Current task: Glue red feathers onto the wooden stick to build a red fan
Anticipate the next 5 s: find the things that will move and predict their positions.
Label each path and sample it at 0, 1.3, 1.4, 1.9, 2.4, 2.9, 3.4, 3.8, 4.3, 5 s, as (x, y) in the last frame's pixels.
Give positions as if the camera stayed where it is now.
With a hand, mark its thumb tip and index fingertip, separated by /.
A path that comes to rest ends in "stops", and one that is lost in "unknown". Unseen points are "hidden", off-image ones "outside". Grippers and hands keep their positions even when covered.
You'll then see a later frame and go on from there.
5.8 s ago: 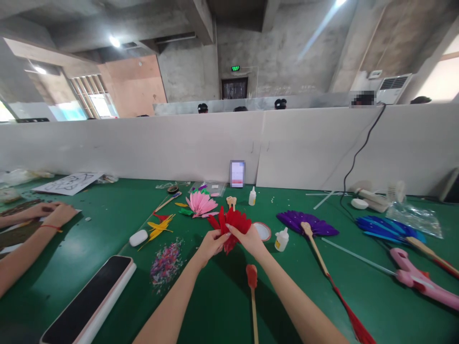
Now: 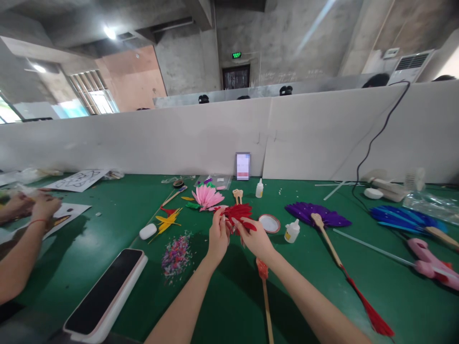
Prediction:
bunch of red feathers: (243, 224) (249, 228) (248, 230) (254, 263) (247, 260) (263, 243) (273, 247) (273, 250) stops
left hand: (224, 217)/(225, 210) (174, 242)/(165, 233) (156, 252)/(147, 245) (160, 264)/(159, 252) (236, 255)/(236, 257) (252, 240)/(253, 239) (250, 242)/(252, 243) (245, 242)/(250, 245) (246, 240)/(248, 239) (243, 241)/(247, 242)
right hand: (236, 221)/(235, 231) (234, 224)/(234, 235) (233, 227)/(233, 238) (229, 261)/(229, 272) (244, 257)/(245, 276) (259, 229)/(257, 243) (256, 239)/(258, 249) (254, 240)/(255, 252) stops

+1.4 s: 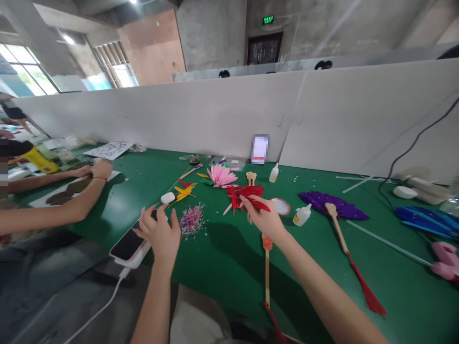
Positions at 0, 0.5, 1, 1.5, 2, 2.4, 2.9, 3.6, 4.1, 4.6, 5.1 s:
bunch of red feathers: (258, 204) (261, 229) (254, 228) (270, 218) (280, 223) (280, 225) (281, 227) (280, 227) (282, 225) (277, 229) (278, 229)
left hand: (175, 212)/(168, 206) (179, 221)/(178, 212) (245, 222)/(244, 225) (260, 214)/(261, 214) (258, 216)/(260, 218) (254, 216)/(257, 219) (255, 214)/(256, 214) (252, 214)/(255, 216) (256, 216)/(258, 218) (174, 231)/(168, 249) (172, 235)/(159, 254)
right hand: (244, 199)/(243, 210) (239, 223)/(237, 233) (253, 224)/(251, 240) (268, 205)/(265, 218) (265, 214)/(265, 223) (262, 214)/(262, 225) (265, 214)/(264, 225) (264, 214)/(262, 225) (265, 213)/(264, 225) (262, 217)/(261, 231) (262, 217)/(260, 230)

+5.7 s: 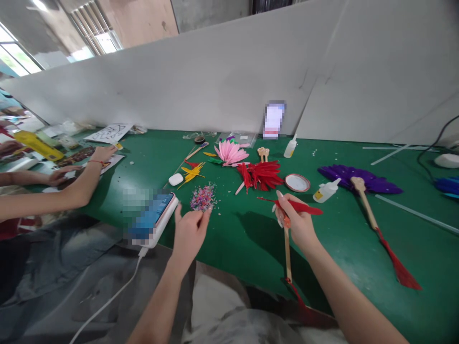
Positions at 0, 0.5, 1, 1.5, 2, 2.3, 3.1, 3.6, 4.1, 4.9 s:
left hand: (210, 213)/(204, 228) (281, 193)/(278, 198) (269, 194)/(272, 199) (266, 194)/(270, 191) (266, 193)/(269, 182) (267, 193)/(270, 184) (267, 196)/(269, 186) stops
right hand: (280, 197)/(279, 211) (291, 191)/(287, 204) (283, 194)/(282, 207) (280, 197)/(279, 209) (284, 193)/(279, 207) stops

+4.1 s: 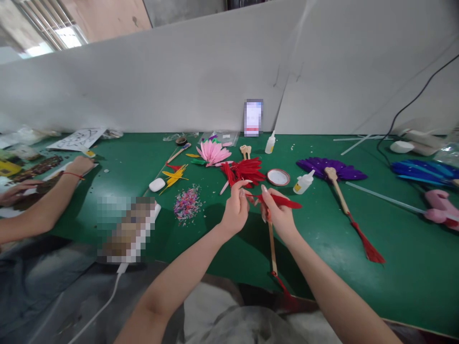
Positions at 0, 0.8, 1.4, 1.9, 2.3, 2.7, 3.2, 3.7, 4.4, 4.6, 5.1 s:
right hand: (264, 189)/(263, 205) (265, 189)/(262, 207) (263, 189)/(262, 205) (263, 189)/(262, 205) (263, 190)/(262, 206) (262, 190)/(262, 205) (263, 190)/(263, 206) (262, 188)/(258, 204) (258, 196)/(252, 199) stops

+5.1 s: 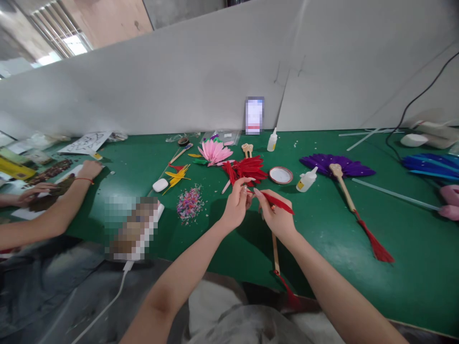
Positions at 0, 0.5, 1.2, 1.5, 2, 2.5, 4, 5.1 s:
bunch of red feathers: (276, 203) (277, 202) (271, 201) (271, 201) (268, 203) (268, 205) (281, 199) (284, 196)
left hand: (247, 187)/(252, 181) (249, 186)/(246, 191) (246, 185)/(248, 190) (244, 184)/(250, 189) (248, 183)/(248, 190) (244, 184)/(245, 195) (244, 186)/(245, 196) (245, 188)/(248, 197)
right hand: (258, 195)/(253, 197) (259, 194)/(253, 196) (259, 196)/(253, 195) (259, 195)/(253, 195) (258, 196)/(252, 192) (257, 198)/(251, 193) (259, 190)/(255, 199) (264, 188)/(262, 201)

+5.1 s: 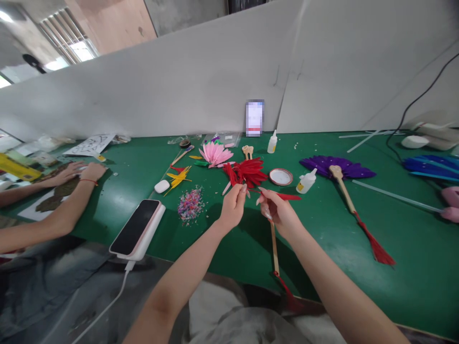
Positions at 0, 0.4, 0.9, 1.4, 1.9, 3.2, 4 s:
bunch of red feathers: (283, 197) (283, 195) (282, 198) (279, 201) (271, 208) (275, 204) (277, 199)
left hand: (245, 189)/(248, 199) (251, 189)/(250, 200) (244, 183)/(248, 191) (243, 183)/(243, 191) (241, 183)/(241, 193) (239, 179)/(239, 190) (244, 184)/(242, 196)
right hand: (263, 189)/(262, 202) (263, 189)/(261, 201) (262, 188)/(259, 202) (258, 192)/(255, 204) (254, 198)/(250, 207) (257, 195)/(250, 202) (260, 190)/(255, 202)

